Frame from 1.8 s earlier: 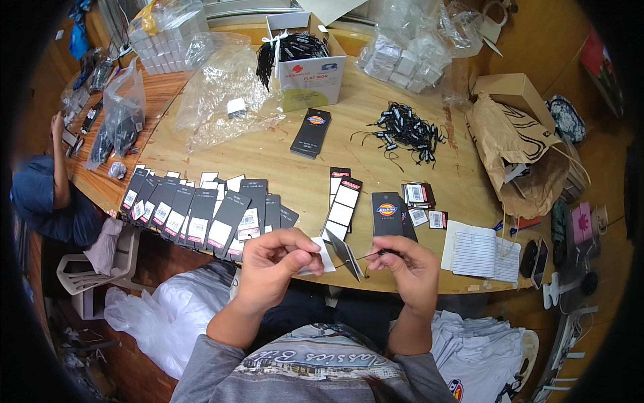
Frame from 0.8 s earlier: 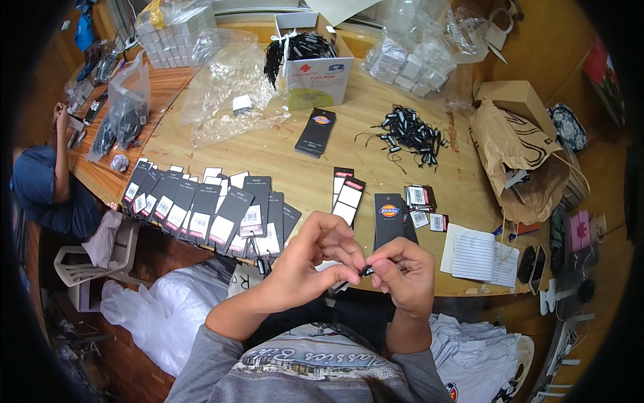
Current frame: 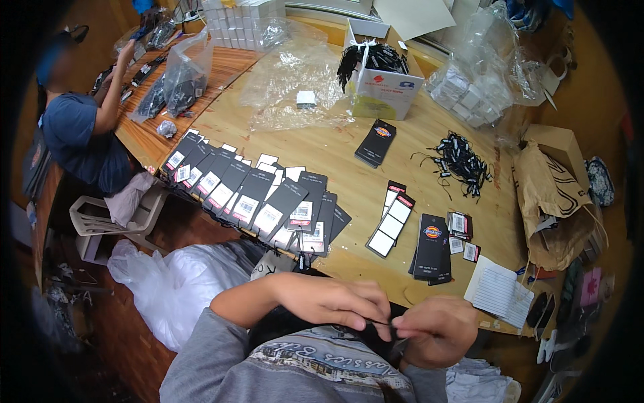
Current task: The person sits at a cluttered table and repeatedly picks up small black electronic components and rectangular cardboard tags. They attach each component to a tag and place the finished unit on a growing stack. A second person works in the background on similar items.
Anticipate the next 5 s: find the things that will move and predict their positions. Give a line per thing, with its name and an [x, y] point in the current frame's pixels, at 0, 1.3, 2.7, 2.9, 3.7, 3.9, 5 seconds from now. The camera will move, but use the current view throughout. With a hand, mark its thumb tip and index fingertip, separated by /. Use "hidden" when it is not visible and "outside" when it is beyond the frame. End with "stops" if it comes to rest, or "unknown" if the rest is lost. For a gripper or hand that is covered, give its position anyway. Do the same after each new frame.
black and white hang tag bundle: [370, 334] [262, 207] stops
black Dickies hang tag: [432, 247] [431, 243] [403, 261] [407, 267] [408, 274] [409, 276] [393, 267]
small barcode tag: [471, 252] hidden [466, 251] [468, 250] [449, 303] [453, 295] [389, 240]
long white label tag with red top: [390, 226] [392, 225] [411, 226] [412, 231] [404, 235] [404, 236] hidden
left hand: [362, 330]/[379, 330] [370, 242]/[396, 195] [406, 230]/[406, 226] [406, 235]/[404, 235] [401, 239]/[401, 240] [400, 240]/[400, 241] [390, 233]/[391, 229]
right hand: [395, 329]/[398, 320] [430, 262]/[432, 211] [467, 253]/[480, 248] [467, 253]/[478, 249] [441, 328]/[451, 312] [442, 325]/[452, 308] [455, 201]/[454, 196]

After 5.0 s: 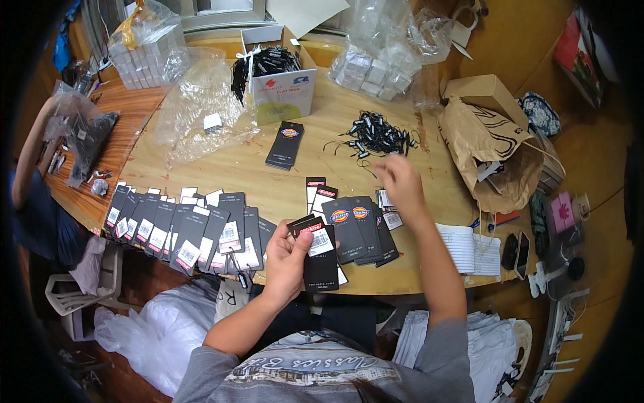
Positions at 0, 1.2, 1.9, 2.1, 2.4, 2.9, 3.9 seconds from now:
black Dickies hang tag: [320, 264] [307, 271] [315, 271] [314, 256] [323, 254] [306, 240] [330, 240]
small barcode tag: [315, 237] [312, 259] [319, 250] [299, 230] [319, 229] [331, 229] [341, 237]
black string seal fastener: hidden [342, 224] [371, 219] [446, 219] hidden hidden hidden
left hand: [311, 231]/[313, 226] [310, 252]/[313, 245] [314, 242]/[319, 234] [291, 221]/[302, 214] [314, 219]/[310, 210] [321, 233]/[308, 212] [326, 252]/[332, 223]
right hand: [377, 178]/[375, 173] [391, 214]/[391, 208] [442, 196]/[439, 187] [448, 201]/[449, 194] [365, 226]/[364, 221] [343, 232]/[347, 227] [351, 232]/[360, 229]

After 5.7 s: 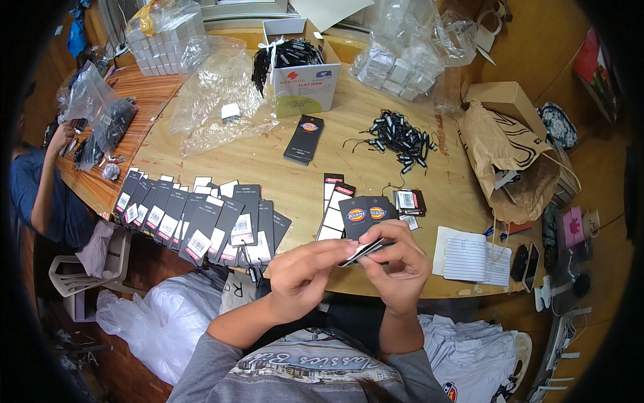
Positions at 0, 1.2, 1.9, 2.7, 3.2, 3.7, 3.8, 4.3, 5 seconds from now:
black Dickies hang tag: [364, 252] [326, 256] [317, 240] [327, 266] [327, 267] [319, 287] [319, 287] [303, 310] [177, 219]
black string seal fastener: hidden [346, 263] [353, 253] [364, 256] [366, 256] [362, 269] [360, 268] [347, 311] hidden
left hand: [330, 261]/[349, 249] [323, 254]/[319, 249] [313, 240]/[318, 233] [356, 261]/[348, 234] [357, 258]/[351, 235] [359, 276]/[357, 223] [359, 277]/[355, 224] [330, 317]/[352, 289] [160, 243]/[157, 240]
right hand: [357, 261]/[370, 257] [353, 267]/[364, 259] [377, 260]/[374, 252] [375, 247]/[377, 246] [376, 244]/[379, 243] [369, 257]/[372, 256] [365, 259]/[368, 259] [354, 312]/[366, 297] [242, 337]/[230, 332]

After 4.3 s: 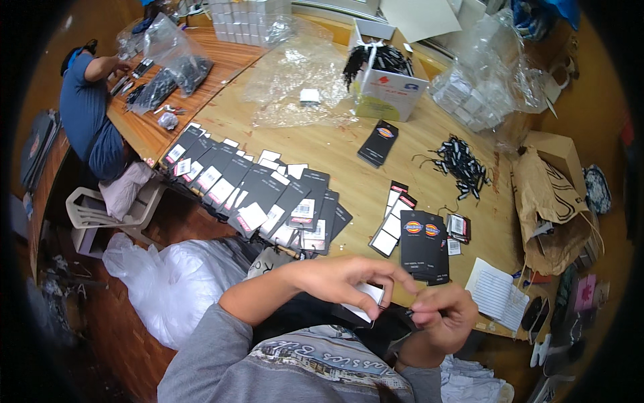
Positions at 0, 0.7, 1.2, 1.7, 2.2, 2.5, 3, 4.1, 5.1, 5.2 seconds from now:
black Dickies hang tag: [360, 305] [234, 186] [243, 184] stops
black Dickies hang tag: [414, 240] [414, 240] [418, 240] [428, 239] [426, 230] [417, 242] [414, 255] [410, 261] [399, 259] [398, 260]
small barcode tag: hidden hidden hidden hidden [458, 224] [452, 225] [450, 245] [410, 252] [399, 255] [399, 256]
black string seal fastener: hidden hidden hidden hidden hidden hidden hidden [470, 185] [477, 234] [472, 231]
left hand: [380, 317]/[405, 296] [209, 205]/[208, 200] [353, 228]/[368, 194] [391, 218]/[408, 186] [417, 211]/[412, 201] [406, 220]/[401, 213] [404, 238]/[399, 232] [404, 247]/[405, 236] [392, 248]/[394, 237] [392, 249]/[394, 237]
right hand: [414, 315]/[423, 304] [269, 318]/[257, 311] [422, 258]/[428, 218] [425, 230]/[435, 208] [471, 210]/[475, 210] [455, 226]/[469, 226] [461, 233]/[464, 221] [468, 185]/[472, 181] [500, 237]/[494, 235] [503, 230]/[492, 230]

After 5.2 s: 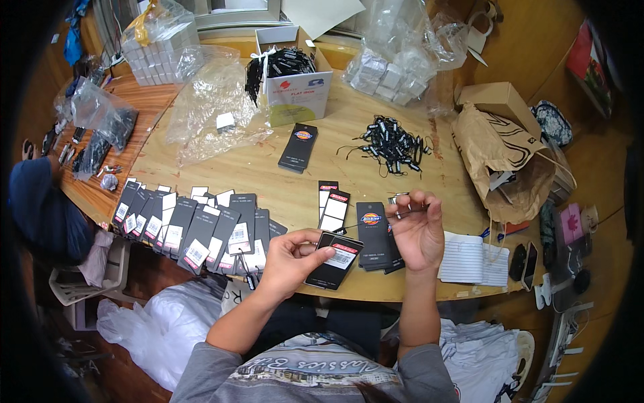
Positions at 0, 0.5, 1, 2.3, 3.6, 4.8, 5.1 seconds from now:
black Dickies hang tag: [332, 263] [327, 250] [310, 239] [331, 252] [339, 257] [323, 272] [313, 253]
small barcode tag: [342, 255] [326, 230] [336, 233] [342, 249] [341, 258] [315, 254] [309, 253]
black string seal fastener: [408, 212] [360, 233] [340, 263] hidden hidden [339, 263] [339, 263]
left hand: [330, 251]/[329, 239] [318, 228]/[313, 215] [324, 240]/[315, 224] [323, 258]/[328, 241] [318, 259]/[323, 250] [328, 259]/[327, 256] [303, 236]/[303, 235]
right hand: [442, 201]/[431, 204] [364, 237]/[364, 229] [345, 239]/[352, 234] [347, 251]/[359, 246] [338, 264]/[351, 259] [334, 264]/[348, 255] [343, 268]/[351, 262]

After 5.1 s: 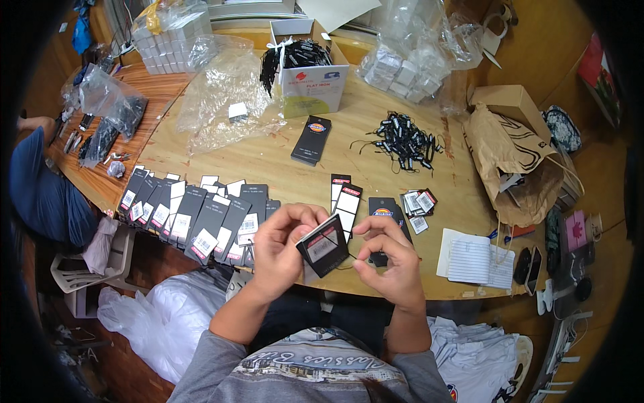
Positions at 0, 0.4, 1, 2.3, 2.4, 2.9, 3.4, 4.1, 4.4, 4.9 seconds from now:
black Dickies hang tag: [324, 247] [335, 256] [340, 262] [343, 268] [345, 288] [247, 246] [188, 212] [192, 220] [183, 214] [169, 206]
black string seal fastener: [352, 257] [363, 257] [367, 253] [363, 270] [361, 278] [234, 280] hidden hidden hidden [169, 252]
left hand: [317, 228]/[317, 228] [302, 228]/[295, 228] [350, 251]/[354, 243] [348, 274]/[364, 256] [336, 276]/[362, 279] [195, 262]/[202, 255] [146, 222]/[145, 210] [189, 228]/[202, 203] [204, 234]/[207, 210] [178, 226]/[160, 212]
right hand: [354, 263]/[363, 257] [372, 262]/[375, 257] [379, 253]/[381, 245] [372, 266]/[376, 262] [369, 274]/[376, 269] [249, 305]/[229, 296] [209, 306]/[200, 301] [177, 273]/[166, 268] [181, 238]/[172, 229] [194, 312]/[184, 307]

